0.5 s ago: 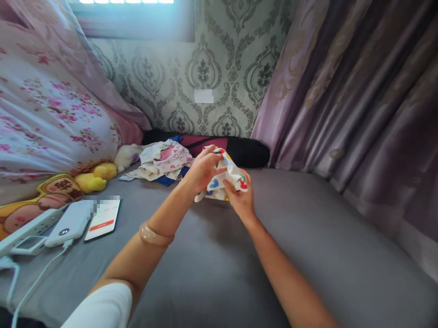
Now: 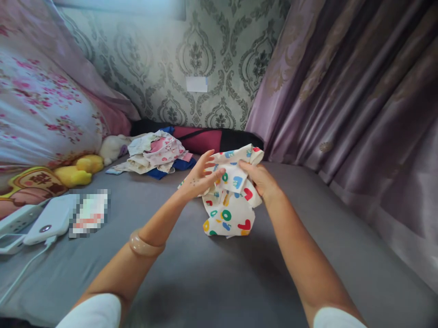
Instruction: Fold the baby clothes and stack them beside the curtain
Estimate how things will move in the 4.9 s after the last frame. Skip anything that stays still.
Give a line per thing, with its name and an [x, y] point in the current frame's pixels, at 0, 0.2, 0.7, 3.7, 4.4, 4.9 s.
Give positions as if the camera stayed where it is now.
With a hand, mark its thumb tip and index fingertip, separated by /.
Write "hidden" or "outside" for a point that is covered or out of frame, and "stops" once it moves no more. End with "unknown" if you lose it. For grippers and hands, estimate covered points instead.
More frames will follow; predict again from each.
white baby shirt with colorful letters: [231, 193] [225, 197] [225, 203] [233, 169] [237, 153] [259, 142]
left hand: [223, 172]/[216, 151] [235, 181]/[227, 153] [230, 182]/[241, 155] [218, 116]/[215, 115] [207, 98]/[208, 99] [183, 65]/[191, 54]
right hand: [236, 162]/[234, 161] [230, 162]/[223, 167] [230, 186]/[220, 187] [279, 129]/[274, 132] [297, 101]/[292, 107] [382, 68]/[353, 80]

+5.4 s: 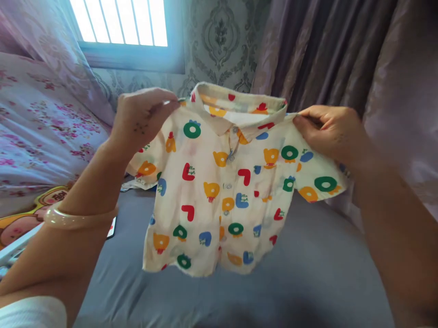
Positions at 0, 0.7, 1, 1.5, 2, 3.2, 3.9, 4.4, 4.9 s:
white baby shirt with colorful letters: [222, 182] [225, 236] [225, 232] [225, 227] [224, 224] [223, 218] stops
left hand: [177, 107]/[176, 105] [202, 183]/[203, 185] [204, 184]/[204, 185] [204, 185]/[206, 186] [191, 185]/[185, 190] [182, 225]/[174, 235] [189, 226]/[180, 234] [185, 229]/[180, 224] [216, 250]/[218, 234]
right hand: [294, 119]/[288, 124] [247, 186]/[247, 190] [246, 186]/[247, 190] [243, 187]/[244, 190] [256, 193]/[259, 198] [270, 228]/[272, 236] [262, 238]/[269, 244] [264, 239]/[263, 240] [235, 250]/[229, 234]

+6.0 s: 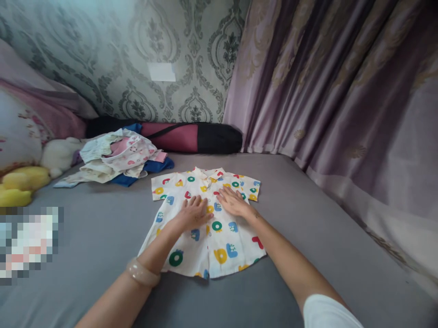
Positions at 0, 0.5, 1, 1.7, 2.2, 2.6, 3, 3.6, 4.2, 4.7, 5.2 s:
left hand: [211, 211]/[207, 199] [197, 185]/[192, 178] [188, 179]/[181, 171] [170, 184]/[163, 177] [201, 227]/[199, 207] [203, 255]/[202, 230] [179, 230]/[173, 213] [205, 210]/[205, 201] [259, 187]/[255, 184] [258, 185]/[256, 183] [235, 168]/[232, 160]
right hand: [218, 195]/[220, 188] [217, 184]/[224, 177] [223, 179]/[229, 172] [242, 183]/[247, 177] [212, 222]/[213, 204] [207, 254]/[202, 230] [225, 229]/[225, 212] [255, 201]/[255, 208] [257, 223]/[257, 226] [252, 231]/[252, 235] [250, 235]/[244, 231]

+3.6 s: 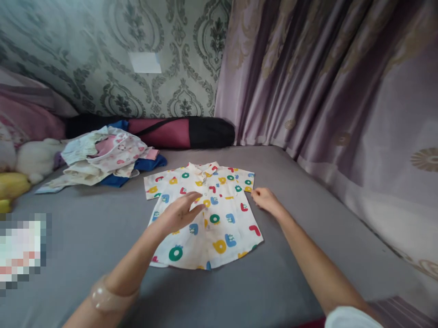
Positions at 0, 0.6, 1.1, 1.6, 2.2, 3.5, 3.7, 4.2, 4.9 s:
white baby shirt with colorful letters: [204, 210] [203, 212] [200, 210] [203, 212] [201, 213] [192, 210] stops
left hand: [201, 204]/[202, 196] [254, 179]/[250, 176] [253, 176]/[251, 175] [230, 161]/[226, 153] [208, 170]/[207, 167] [239, 244]/[236, 218] [239, 243]/[235, 217] [230, 230]/[221, 211] [220, 228]/[216, 211]
right hand: [251, 192]/[250, 199] [253, 213]/[254, 216] [249, 221]/[249, 224] [247, 224]/[242, 221] [244, 244]/[229, 239] [208, 176]/[211, 168] [208, 175]/[211, 167] [206, 174]/[210, 165] [209, 177]/[208, 168]

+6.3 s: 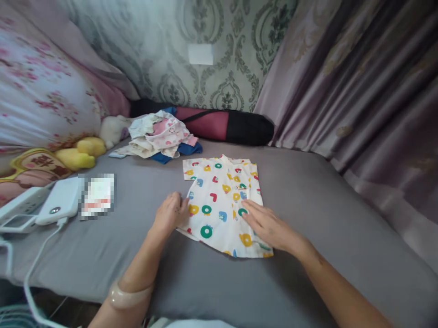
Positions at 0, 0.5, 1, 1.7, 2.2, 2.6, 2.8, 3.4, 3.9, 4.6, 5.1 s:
white baby shirt with colorful letters: [222, 202] [223, 201] [223, 199] [234, 204] [237, 205] [237, 204] [237, 205] [234, 204] stops
left hand: [187, 199]/[183, 201] [188, 203]/[184, 208] [184, 200]/[185, 205] [209, 209]/[212, 205] [217, 221]/[222, 215] [218, 219]/[223, 216] [220, 219]/[224, 218] [219, 215]/[223, 205] [224, 224]/[223, 205] [209, 205]/[210, 195] [191, 197]/[195, 187]
right hand: [244, 218]/[239, 204] [186, 171]/[186, 171] [182, 169]/[182, 165] [228, 158]/[227, 157] [236, 170]/[236, 166] unknown

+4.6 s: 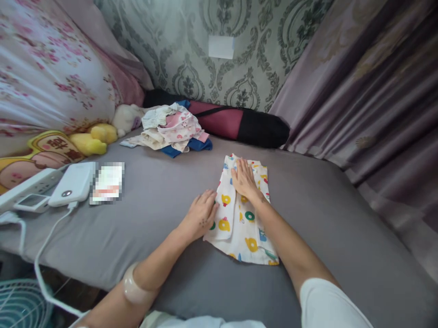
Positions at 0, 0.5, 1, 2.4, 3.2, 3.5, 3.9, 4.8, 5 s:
white baby shirt with colorful letters: [243, 210] [243, 210] [243, 210] [246, 208] [247, 206] [248, 189] [248, 188] stops
left hand: [217, 206]/[219, 195] [200, 195]/[203, 186] [201, 196]/[206, 187] [216, 216]/[218, 209] [215, 215]/[220, 218] [221, 197]/[220, 204] [225, 193]/[220, 199] [215, 196]/[215, 190] [214, 196]/[215, 192]
right hand: [232, 171]/[236, 162] [214, 198]/[219, 182] [205, 226]/[210, 206] [276, 237]/[275, 241] [278, 237]/[268, 234] [274, 213]/[269, 217] [274, 208]/[269, 209] [265, 211]/[256, 199] [254, 214]/[249, 198]

